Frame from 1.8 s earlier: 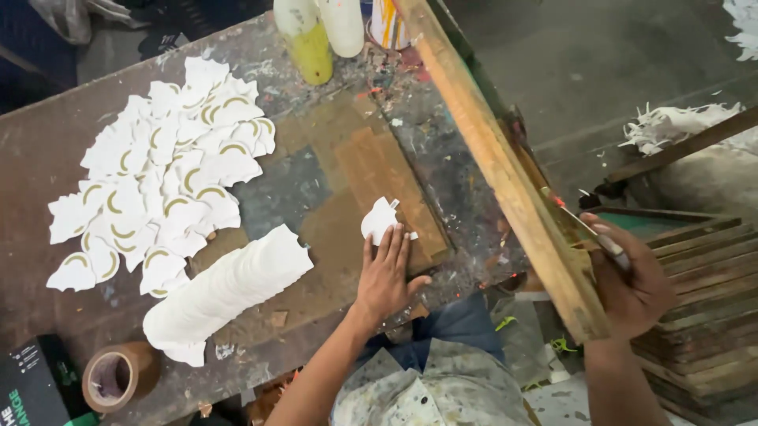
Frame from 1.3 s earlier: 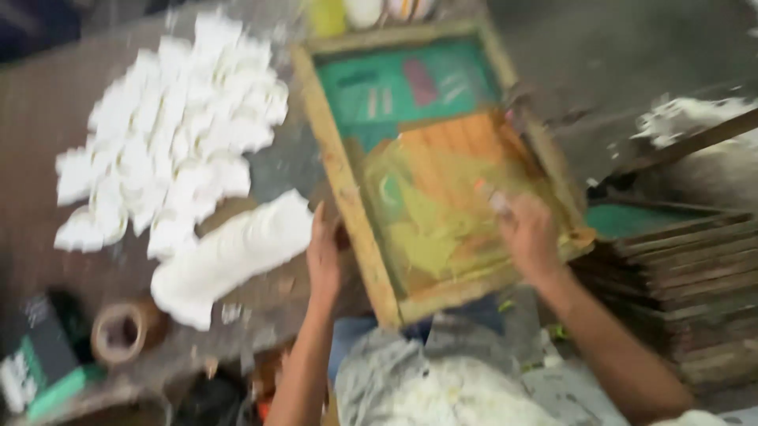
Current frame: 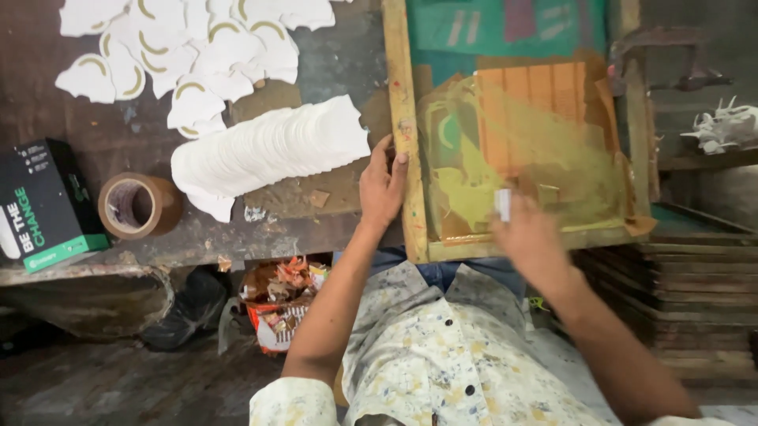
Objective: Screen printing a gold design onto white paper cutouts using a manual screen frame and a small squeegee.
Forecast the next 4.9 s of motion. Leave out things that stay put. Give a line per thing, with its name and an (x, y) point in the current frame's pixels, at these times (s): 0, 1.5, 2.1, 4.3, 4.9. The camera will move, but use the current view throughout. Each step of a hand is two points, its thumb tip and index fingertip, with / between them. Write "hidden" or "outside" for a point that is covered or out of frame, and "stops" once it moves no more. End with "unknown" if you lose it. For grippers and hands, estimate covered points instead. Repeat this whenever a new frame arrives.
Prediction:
wooden screen printing frame: (519, 112) hidden (507, 121) hidden (690, 168)
small orange-edged squeegee: (505, 204) hidden (474, 211) hidden hidden
white paper cutout: hidden hidden hidden (403, 142) (461, 125)
left hand: (403, 153)/(391, 134) (469, 174)/(470, 154) (401, 173)/(375, 152) (453, 202)/(429, 159) (514, 211)/(494, 150)

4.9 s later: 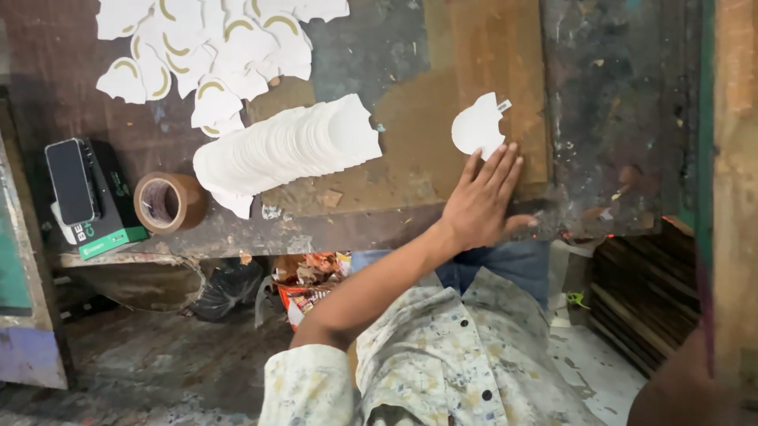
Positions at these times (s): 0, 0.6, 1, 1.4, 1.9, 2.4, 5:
wooden screen printing frame: (732, 178) (533, 122) (677, 181) (628, 160) (567, 133) (536, 115) (645, 177)
small orange-edged squeegee: hidden (505, 216) (525, 212) (541, 209) (569, 204) (470, 151) (703, 208)
left hand: (532, 219)/(513, 155) (414, 162)/(403, 142) (506, 169)/(514, 143) (498, 158)/(501, 146) (449, 152)/(443, 122) (422, 177)/(396, 150) (499, 207)/(482, 146)
right hand: (711, 281)/(715, 263) (519, 242)/(505, 217) (624, 286)/(617, 259) unknown

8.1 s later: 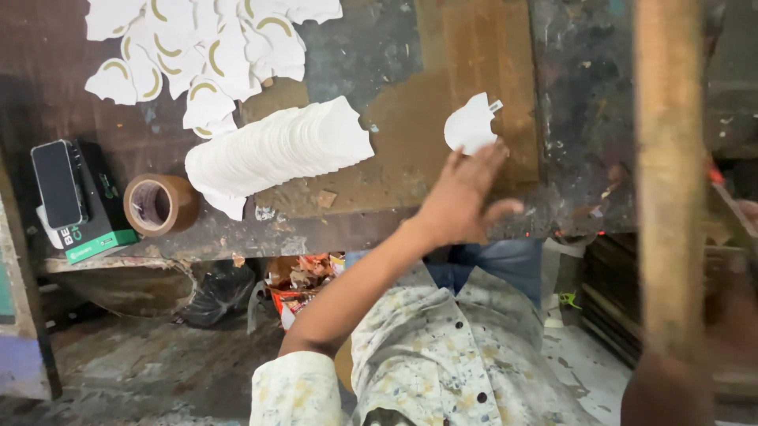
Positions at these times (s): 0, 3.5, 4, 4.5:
wooden screen printing frame: hidden (549, 129) (615, 150) (695, 175)
small orange-edged squeegee: hidden (526, 217) (624, 208) outside
left hand: (515, 209)/(498, 148) (433, 164)/(424, 135) (492, 166)/(506, 148) (493, 165)/(499, 141)

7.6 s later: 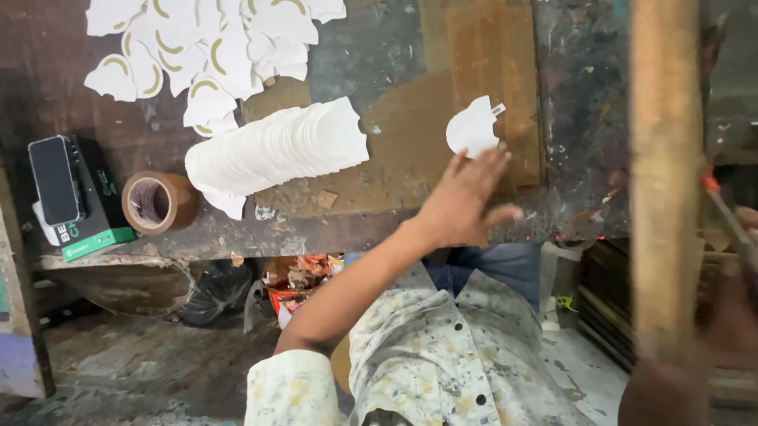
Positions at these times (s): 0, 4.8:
left hand: (516, 212)/(500, 149) (415, 132)/(411, 108)

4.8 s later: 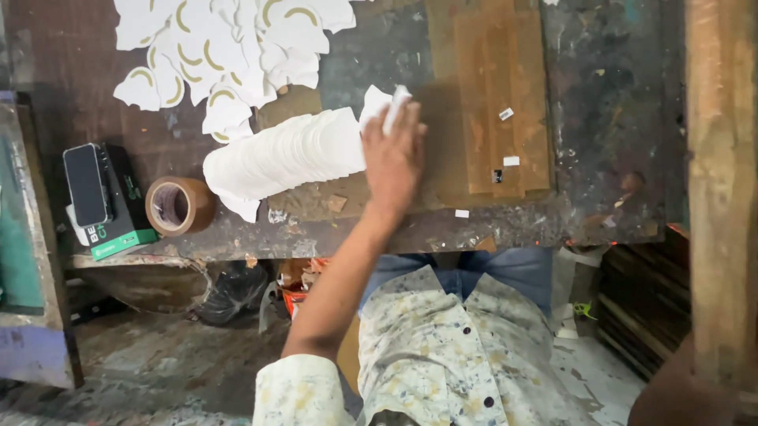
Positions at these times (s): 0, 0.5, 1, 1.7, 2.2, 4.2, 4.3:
wooden screen printing frame: hidden hidden hidden (537, 126) (530, 134) hidden (619, 169)
small orange-edged squeegee: hidden hidden hidden (470, 184) (457, 202) hidden (655, 228)
white paper cutout: (398, 106) (467, 122) (488, 131) hidden hidden hidden hidden
white paper cutout: (374, 109) (384, 119) (384, 119) (384, 119) (384, 119) (482, 135) (486, 141)
left hand: (424, 139)/(420, 115) (518, 178)/(490, 122) (529, 217)/(520, 151) (419, 175)/(394, 151) (420, 181)/(392, 153) (523, 217)/(509, 153) (498, 189)/(483, 129)

